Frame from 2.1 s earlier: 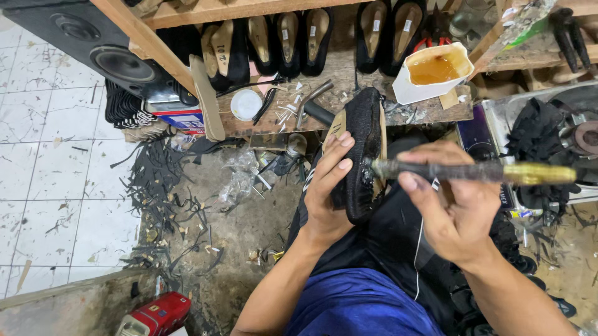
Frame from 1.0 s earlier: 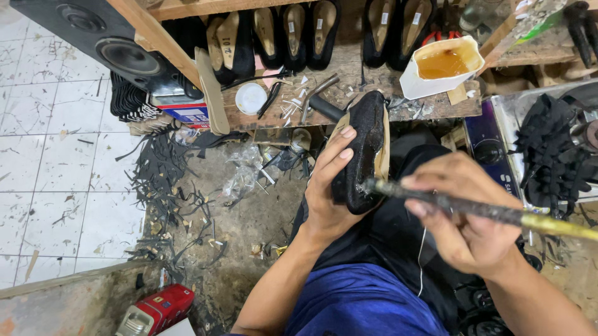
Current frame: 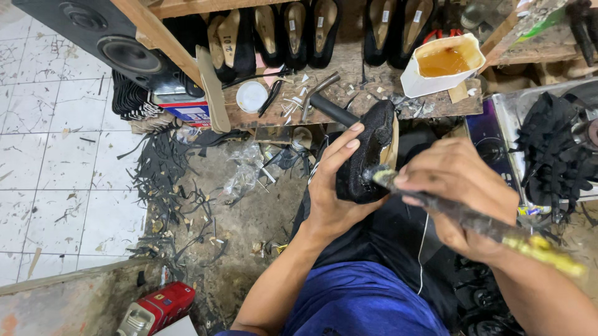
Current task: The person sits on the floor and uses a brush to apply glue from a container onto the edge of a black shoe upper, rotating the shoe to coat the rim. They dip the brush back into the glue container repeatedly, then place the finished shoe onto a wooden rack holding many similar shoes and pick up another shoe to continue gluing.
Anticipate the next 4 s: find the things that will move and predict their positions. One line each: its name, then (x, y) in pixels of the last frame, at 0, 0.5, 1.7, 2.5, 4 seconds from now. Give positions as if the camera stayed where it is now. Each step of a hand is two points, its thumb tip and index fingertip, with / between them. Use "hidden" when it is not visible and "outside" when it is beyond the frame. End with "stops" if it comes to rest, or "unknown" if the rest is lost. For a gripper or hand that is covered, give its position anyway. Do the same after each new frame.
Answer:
black shoe on a last: (369, 152) (370, 156) (372, 183) (391, 199) (347, 200)
glue brush with yellow-tipped handle: (478, 223) (483, 230) (484, 225) (484, 217) (535, 174)
left hand: (393, 188)/(356, 143) (393, 191)/(356, 142) (400, 214)/(369, 141) (395, 230)/(384, 165) (313, 205)/(351, 160)
right hand: (405, 197)/(406, 180) (402, 197)/(407, 184) (405, 190)/(411, 178) (415, 181)/(419, 172) (516, 187)/(520, 173)

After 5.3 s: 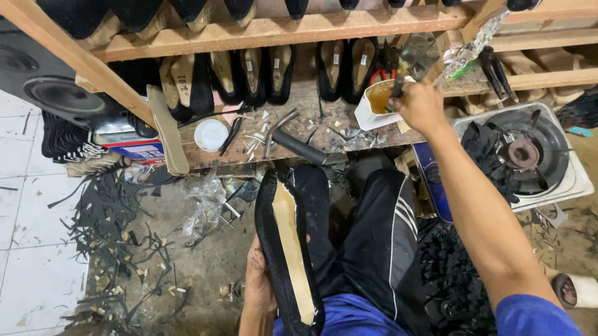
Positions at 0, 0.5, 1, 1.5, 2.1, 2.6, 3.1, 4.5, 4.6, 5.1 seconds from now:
black shoe on a last: (288, 250) (308, 241) (328, 234) (326, 243) (328, 246) (327, 247) (326, 250) (327, 250) (325, 249) (323, 246)
glue brush with yellow-tipped handle: (406, 82) (420, 73) (431, 176) (428, 188) (431, 189) (421, 226) (419, 264) (394, 290) (410, 256) (389, 238)
left hand: (257, 259)/(280, 221) (283, 237)/(289, 204) (315, 242)/(306, 198) (311, 255)/(306, 205) (312, 261)/(310, 207) (307, 254)/(308, 204) (305, 252)/(309, 204) (301, 244)/(311, 204) (302, 250)/(312, 204) (298, 237)/(309, 202)
right hand: (393, 101)/(400, 95) (403, 95)/(412, 90) (383, 181)/(388, 165) (372, 195)/(373, 177) (369, 189)/(373, 172) (364, 208)/(367, 194) (362, 233)/(363, 221) (365, 254)/(355, 240) (367, 260)/(355, 243) (369, 252)/(355, 240)

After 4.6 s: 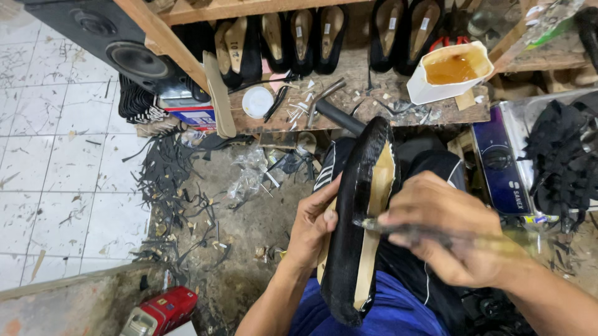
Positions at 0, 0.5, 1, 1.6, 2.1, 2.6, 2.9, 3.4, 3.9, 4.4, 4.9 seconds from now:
black shoe on a last: (358, 221) (356, 219) (322, 214) (361, 191) (369, 196) (370, 200) (366, 200) (365, 198) (369, 196) stops
glue brush with yellow-tipped handle: (448, 235) (428, 216) (471, 53) (520, 96) (488, 159) (495, 146) (471, 182) (468, 201) (458, 244) (447, 273) (434, 278)
left hand: (334, 218)/(349, 177) (331, 206)/(346, 175) (289, 212)/(330, 209) (340, 198)/(347, 165) (353, 214)/(351, 162) (353, 219)/(351, 167) (348, 216)/(350, 166) (347, 208)/(351, 166) (348, 204)/(354, 162) stops
right hand: (400, 234)/(390, 215) (403, 228)/(390, 214) (454, 72)/(467, 69) (459, 121)/(462, 110) (425, 160)/(427, 145) (429, 152)/(432, 135) (414, 178)/(413, 161) (416, 168)/(419, 156) (408, 204)/(404, 186) (404, 237)/(402, 221) (396, 233)/(399, 220)

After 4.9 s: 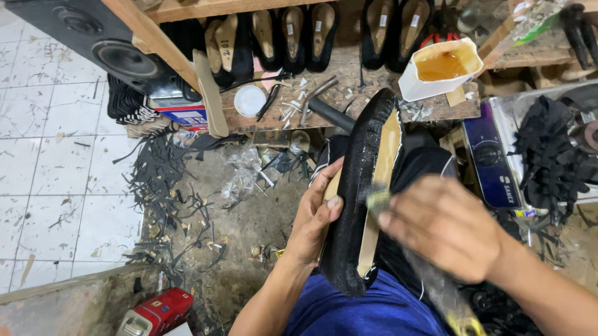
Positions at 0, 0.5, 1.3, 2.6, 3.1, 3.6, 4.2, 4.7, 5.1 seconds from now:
black shoe on a last: (363, 191) (364, 205) (329, 205) (316, 196) (356, 161) (373, 161) (371, 167) stops
glue brush with yellow-tipped handle: (428, 273) (506, 139) (507, 104) (457, 57) (512, 58) (486, 177) (497, 134) (484, 129) (473, 165)
left hand: (341, 201)/(346, 160) (342, 225)/(351, 169) (302, 203)/(323, 184) (304, 218)/(291, 197) (345, 183)/(328, 158) (363, 196)/(355, 175) (364, 206)/(357, 186) stops
right hand: (389, 230)/(392, 216) (429, 164)/(431, 150) (461, 117)/(462, 108) (444, 74)/(458, 68) (474, 82)/(472, 75) (425, 165)/(430, 146) (429, 146)/(427, 130) (427, 142)/(425, 129) (415, 175)/(414, 159)

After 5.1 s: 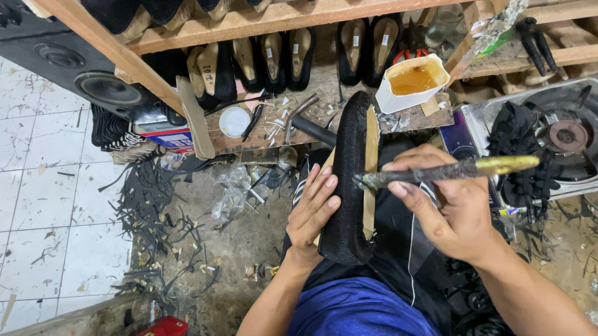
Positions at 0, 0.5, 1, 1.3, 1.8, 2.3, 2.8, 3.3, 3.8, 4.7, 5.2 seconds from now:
black shoe on a last: (352, 177) (349, 176) (347, 173) (345, 170) (346, 169) (345, 168) (345, 168) (349, 179) (324, 182) (340, 158) (341, 159)
glue brush with yellow-tipped handle: (447, 172) (446, 196) (443, 206) (445, 205) (445, 207) (451, 191) (448, 218) (446, 255) (448, 58) (451, 150) (438, 147)
left hand: (350, 216)/(340, 197) (346, 211)/(337, 193) (344, 207)/(334, 188) (342, 204)/(333, 185) (344, 201)/(333, 183) (341, 198)/(332, 180) (342, 197)/(333, 179) (348, 207)/(336, 179) (313, 201)/(303, 175) (337, 182)/(325, 159) (339, 183)/(328, 163)
right hand: (395, 185)/(392, 169) (394, 206)/(392, 189) (390, 215)/(384, 196) (395, 212)/(389, 193) (391, 216)/(386, 199) (393, 203)/(390, 184) (392, 221)/(387, 203) (387, 236)/(379, 221) (429, 72)/(431, 65) (403, 159)/(405, 147) (395, 170)/(389, 156)

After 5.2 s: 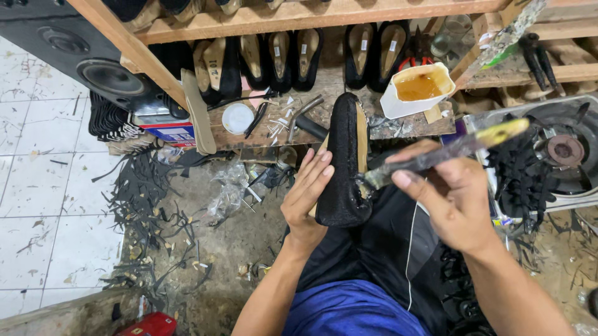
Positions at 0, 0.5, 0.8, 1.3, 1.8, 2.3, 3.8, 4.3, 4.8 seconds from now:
black shoe on a last: (345, 161) (344, 160) (343, 161) (347, 164) (348, 164) (359, 183) (364, 207) stops
glue brush with yellow-tipped handle: (443, 154) (442, 154) (446, 169) (454, 156) (456, 187) (457, 219) (458, 226) (469, 207) (474, 205)
left hand: (342, 185)/(333, 165) (341, 188)/(334, 166) (341, 189)/(333, 167) (344, 190)/(335, 169) (344, 191)/(334, 167) (350, 199)/(344, 170) (352, 223)/(347, 198) (344, 219)/(343, 193) (342, 216)/(345, 195)
right hand: (399, 174)/(394, 161) (397, 179)/(393, 166) (396, 194)/(391, 179) (402, 181)/(398, 165) (394, 204)/(392, 185) (397, 215)/(391, 202) (395, 202)/(395, 190) (396, 194)/(400, 176) (394, 194)/(401, 175)

